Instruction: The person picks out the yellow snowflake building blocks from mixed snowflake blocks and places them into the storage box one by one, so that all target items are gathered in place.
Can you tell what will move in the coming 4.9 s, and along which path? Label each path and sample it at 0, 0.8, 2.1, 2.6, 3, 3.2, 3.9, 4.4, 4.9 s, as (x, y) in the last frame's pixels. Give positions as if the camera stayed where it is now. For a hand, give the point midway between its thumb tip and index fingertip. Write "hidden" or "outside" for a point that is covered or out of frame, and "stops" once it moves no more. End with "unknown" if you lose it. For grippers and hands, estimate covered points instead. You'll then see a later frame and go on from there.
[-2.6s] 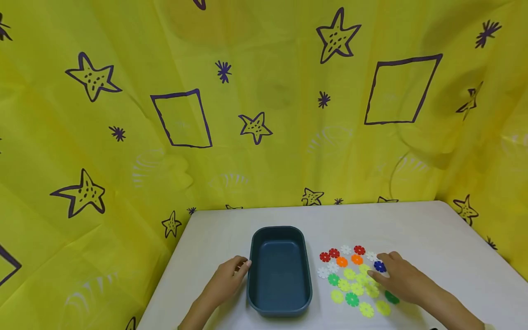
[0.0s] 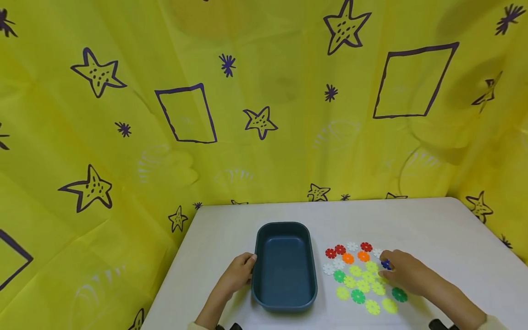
yellow snowflake block: (371, 267) (371, 267) (371, 265) (373, 272) (372, 269) (372, 267) (339, 244) (306, 244) (286, 259)

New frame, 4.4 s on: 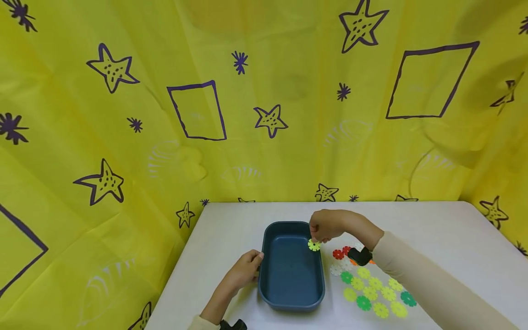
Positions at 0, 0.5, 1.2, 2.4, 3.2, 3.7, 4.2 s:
yellow snowflake block: (314, 244) (293, 259) (284, 277) (276, 295) stops
right hand: (319, 244) (299, 257) (289, 274) (283, 292) (283, 291) (282, 287) (305, 256)

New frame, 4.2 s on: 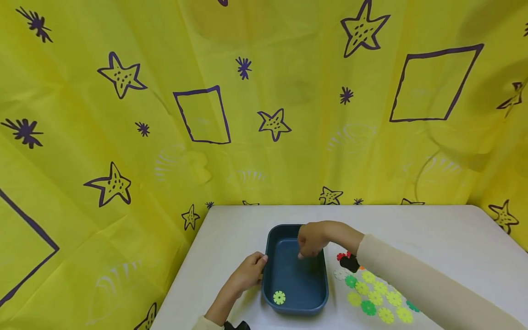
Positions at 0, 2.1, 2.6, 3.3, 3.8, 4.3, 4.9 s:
yellow snowflake block: (368, 276) (368, 276) (369, 276) (371, 275) (365, 264) (346, 239) (316, 245)
right hand: (308, 259) (372, 275) unknown

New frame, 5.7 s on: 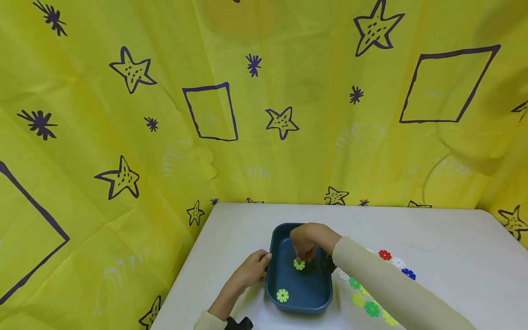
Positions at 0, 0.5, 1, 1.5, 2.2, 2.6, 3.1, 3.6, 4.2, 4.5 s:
yellow snowflake block: (299, 264) (292, 272) (285, 277) (282, 280) stops
right hand: (304, 263) (295, 269) (291, 274) (288, 278) (288, 279) (291, 268) (303, 236) (347, 229) (383, 268) (389, 285)

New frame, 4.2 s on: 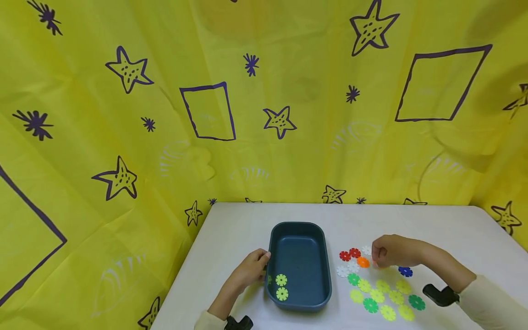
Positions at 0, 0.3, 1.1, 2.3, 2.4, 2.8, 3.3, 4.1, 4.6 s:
yellow snowflake block: (383, 286) (383, 286) (383, 286) (381, 285) (381, 285) (381, 285) (381, 284) (380, 285) (362, 250)
right hand: (381, 264) (387, 281) (387, 286) (387, 282) (387, 281) (386, 280) (385, 280) (386, 280) (370, 249)

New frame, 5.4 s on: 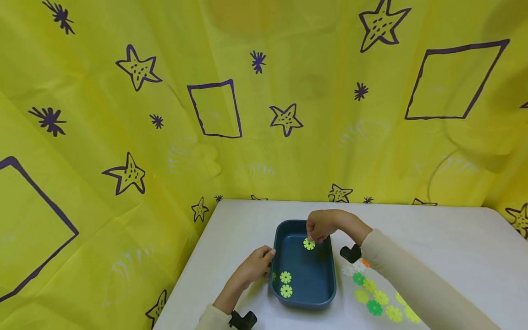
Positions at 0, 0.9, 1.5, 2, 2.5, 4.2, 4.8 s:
yellow snowflake block: (309, 243) (291, 262) (286, 263) stops
right hand: (315, 243) (298, 260) (293, 261) (292, 262) unknown

